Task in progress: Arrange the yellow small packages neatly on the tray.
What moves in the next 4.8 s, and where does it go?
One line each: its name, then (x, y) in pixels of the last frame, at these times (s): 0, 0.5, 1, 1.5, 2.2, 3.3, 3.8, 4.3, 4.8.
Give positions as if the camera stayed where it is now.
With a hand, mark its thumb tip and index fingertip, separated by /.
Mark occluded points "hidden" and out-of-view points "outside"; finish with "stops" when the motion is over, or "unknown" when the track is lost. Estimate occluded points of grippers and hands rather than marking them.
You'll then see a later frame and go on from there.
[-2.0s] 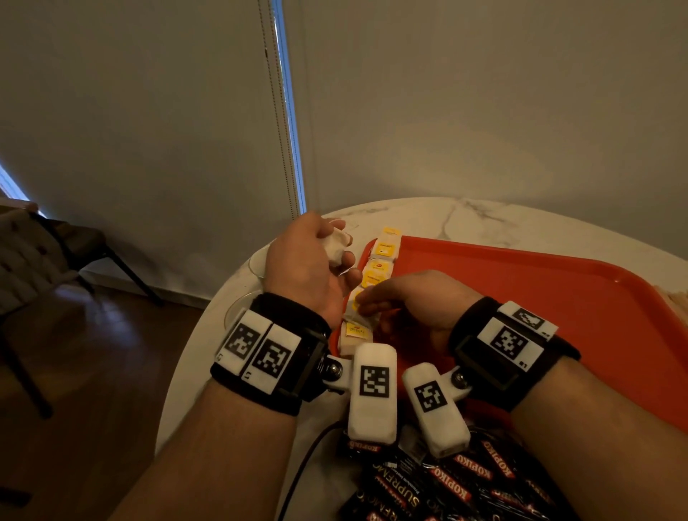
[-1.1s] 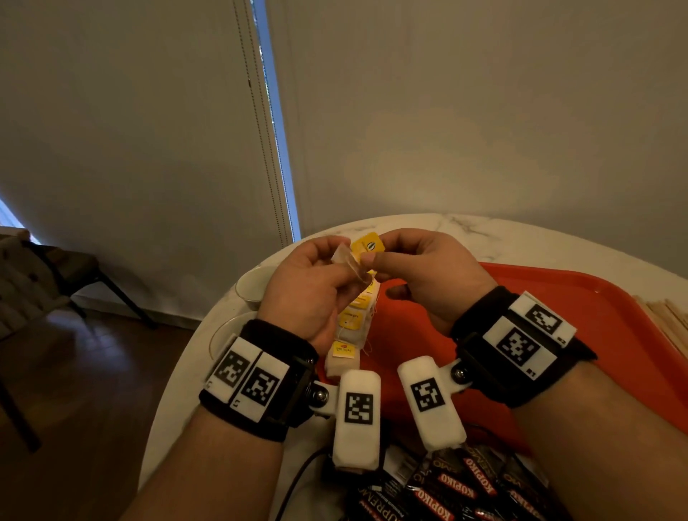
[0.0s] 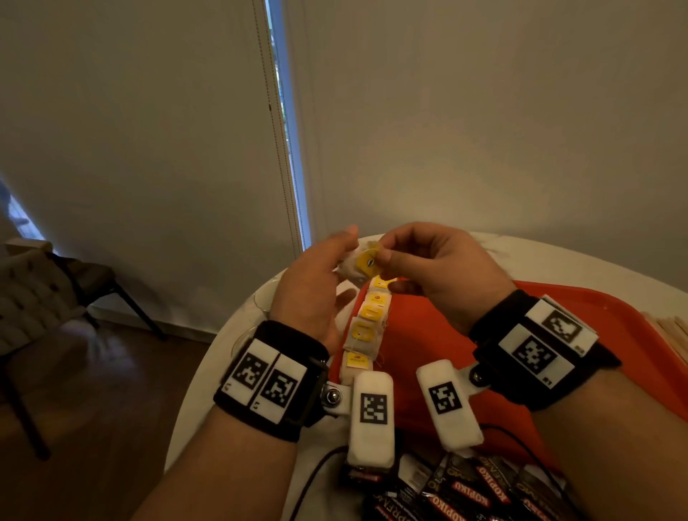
tea bag with yellow tag: (362, 262) (365, 301) (347, 377) (354, 377) stops
left hand: (355, 234)/(363, 247) (355, 280)/(355, 282) (354, 289)/(347, 288) (393, 323)/(373, 319) (381, 295)/(356, 295) (374, 275)/(364, 288) (377, 259)/(365, 270) (376, 248)/(367, 262) (386, 233)/(375, 246)
right hand: (378, 256)/(378, 252) (381, 309)/(392, 285) (352, 375)/(360, 367) (361, 362)/(374, 373) (375, 358)/(372, 367) (390, 311)/(384, 328) (399, 287)/(397, 304) (404, 268)/(399, 288) (405, 253)/(401, 275)

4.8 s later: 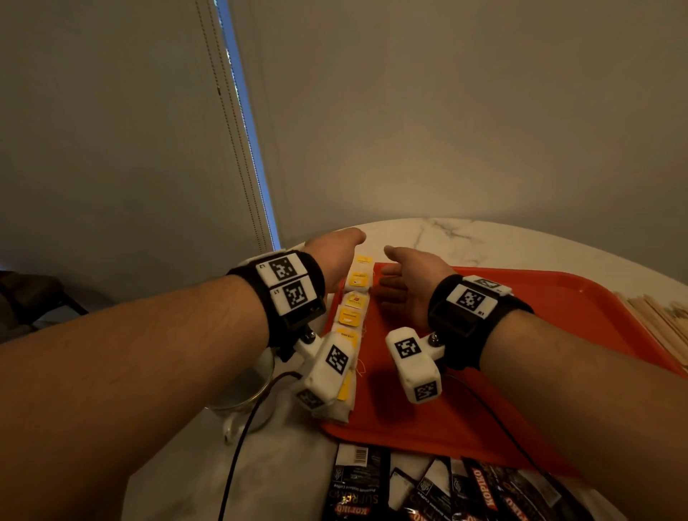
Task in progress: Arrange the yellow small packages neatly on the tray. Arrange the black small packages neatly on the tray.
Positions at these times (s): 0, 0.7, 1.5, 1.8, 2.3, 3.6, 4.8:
bunch of black coffee sachets: hidden hidden outside outside (399, 510) (428, 329) (394, 282)
left hand: (360, 230)/(348, 243) (361, 211)/(357, 229) outside outside/(371, 502) outside/(382, 485) (407, 299)/(441, 293) (414, 289)/(414, 278)
right hand: (381, 249)/(378, 271) (379, 242)/(378, 255) outside/(413, 481) outside/(405, 493) (459, 513)/(418, 462) (453, 330)/(453, 310) (439, 298)/(437, 285)

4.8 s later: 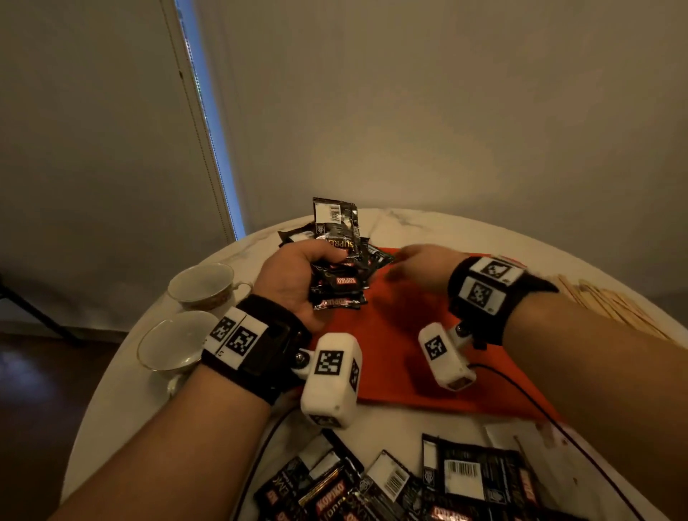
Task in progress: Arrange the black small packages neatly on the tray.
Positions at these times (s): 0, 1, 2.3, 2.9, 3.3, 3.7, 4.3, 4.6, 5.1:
bunch of black coffee sachets: (337, 256) (356, 269) (343, 279) (329, 255) (311, 254) (312, 251) (307, 249) (283, 237) (271, 234)
black Kopiko coffee sachet: hidden hidden hidden (366, 265) (366, 262) (360, 265) (353, 257) (355, 246) (326, 256)
left hand: (352, 260)/(357, 254) (377, 284)/(382, 255) (371, 269)/(379, 262) (360, 247)/(359, 250) (330, 234)/(322, 242) (349, 270)/(341, 257) (346, 262)/(335, 256) (311, 241)/(299, 236) (307, 227)/(286, 228)
right hand: (384, 275)/(385, 265) (374, 235)/(358, 227) (337, 331)/(318, 236) (356, 247)/(356, 230) (373, 238)/(380, 227) (360, 251)/(363, 223) (365, 262)/(359, 250) (373, 261)/(371, 254) (347, 261)/(355, 265)

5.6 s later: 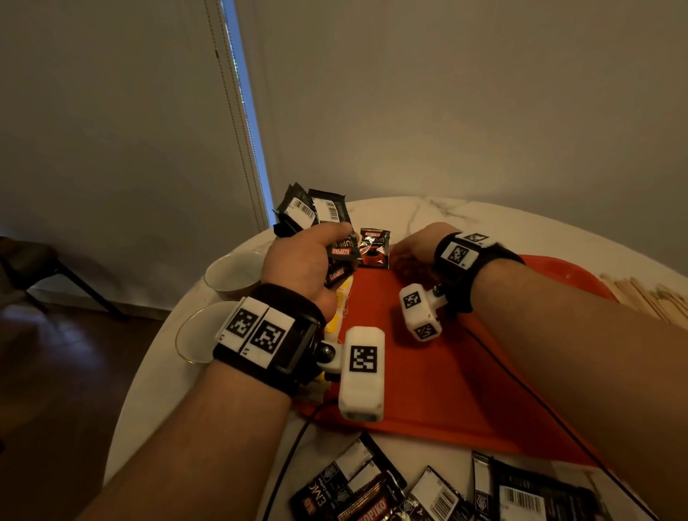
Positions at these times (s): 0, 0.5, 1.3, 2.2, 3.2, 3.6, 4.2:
bunch of black coffee sachets: (319, 228) (334, 235) (331, 237) (322, 226) (307, 215) (329, 228) (330, 231)
black Kopiko coffee sachet: (331, 215) (382, 239) (393, 205) (385, 220) (369, 258) (376, 260) (376, 260)
black Kopiko coffee sachet: hidden hidden hidden (331, 217) (313, 204) (340, 217) (357, 233)
left hand: (353, 230)/(342, 227) (369, 218)/(364, 227) (354, 222)/(364, 224) (360, 240)/(351, 237) (336, 208)/(334, 221) (358, 223)/(352, 228) (352, 223)/(349, 230)
right hand: (386, 250)/(394, 260) (380, 233)/(388, 234) (385, 226)/(382, 215) (390, 229)/(384, 229) (385, 257)/(394, 265) (394, 213)/(393, 227) (354, 246)/(367, 241)

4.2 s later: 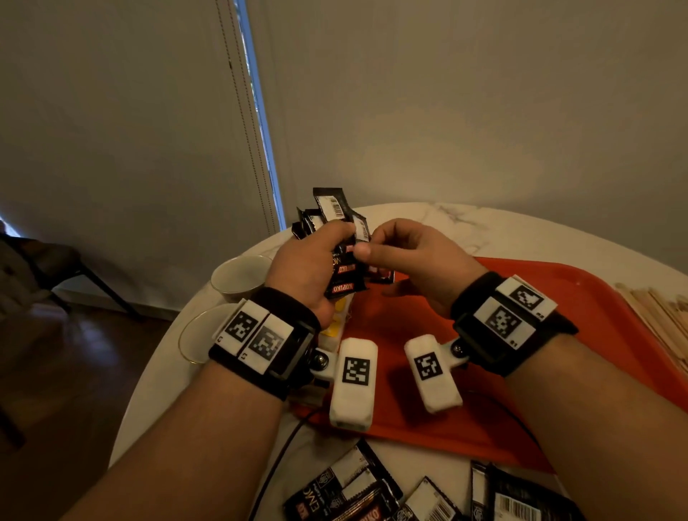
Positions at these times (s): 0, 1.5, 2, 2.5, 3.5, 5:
bunch of black coffee sachets: (333, 236) (323, 239) (313, 235) (316, 232) (351, 259) (320, 239)
black Kopiko coffee sachet: (359, 238) (382, 229) (386, 271) (375, 274) hidden (370, 266)
black Kopiko coffee sachet: hidden hidden hidden hidden (371, 270) (400, 259)
left hand: (354, 228)/(353, 235) (359, 233)/(352, 236) (342, 222)/(342, 232) (343, 224)/(343, 232) (383, 211)/(380, 235) (348, 230)/(340, 230)
right hand: (355, 252)/(369, 247) (391, 245)/(390, 234) (401, 272)/(406, 271) (383, 265)/(399, 274) (373, 279)/(366, 237) (413, 267)/(411, 261)

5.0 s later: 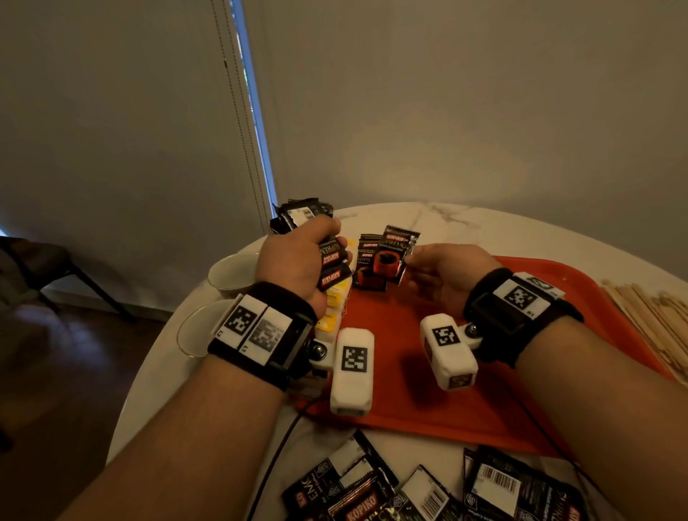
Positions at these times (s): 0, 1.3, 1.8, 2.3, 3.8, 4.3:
bunch of black coffee sachets: (315, 236) (322, 241) (340, 258) (343, 262) (306, 249) (306, 252)
black Kopiko coffee sachet: (393, 254) (364, 281) stops
black Kopiko coffee sachet: hidden (339, 252) (371, 254) (389, 239) (369, 291) (367, 293)
left hand: (343, 227)/(335, 227) (349, 230)/(341, 233) (366, 239)/(356, 243) (369, 231)/(363, 237) (314, 241)/(320, 232) (318, 243)/(315, 231)
right hand: (407, 264)/(405, 258) (386, 262)/(395, 267) (388, 263)/(395, 251) (401, 249)/(393, 242) (389, 290)/(391, 290) (381, 288)/(387, 292)

